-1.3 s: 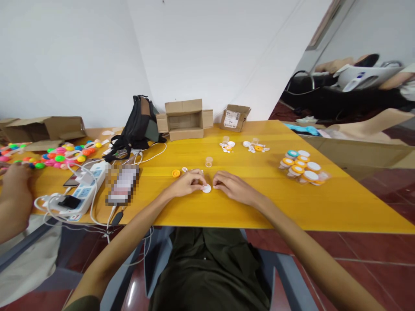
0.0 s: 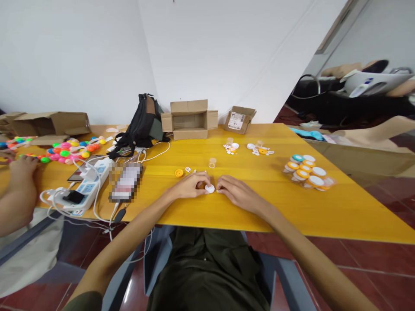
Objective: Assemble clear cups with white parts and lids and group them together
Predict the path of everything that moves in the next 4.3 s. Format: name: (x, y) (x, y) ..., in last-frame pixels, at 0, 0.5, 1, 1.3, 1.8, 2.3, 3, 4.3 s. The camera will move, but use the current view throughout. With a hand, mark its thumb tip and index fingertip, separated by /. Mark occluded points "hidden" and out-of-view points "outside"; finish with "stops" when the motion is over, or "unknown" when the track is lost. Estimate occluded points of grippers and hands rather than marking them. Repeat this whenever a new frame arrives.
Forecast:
left hand: (209, 193)/(210, 191) (208, 192)/(210, 190) (209, 192)/(208, 189) (209, 192)/(209, 189) (207, 192)/(209, 188) (206, 191)/(205, 186) (207, 190)/(204, 183) (209, 189)/(207, 186)
right hand: (220, 189)/(218, 194) (216, 189)/(214, 194) (214, 188)/(209, 193) (217, 190)/(209, 192) (219, 178)/(212, 180) (212, 178)/(209, 180) (215, 179)/(211, 182) (215, 186)/(209, 187)

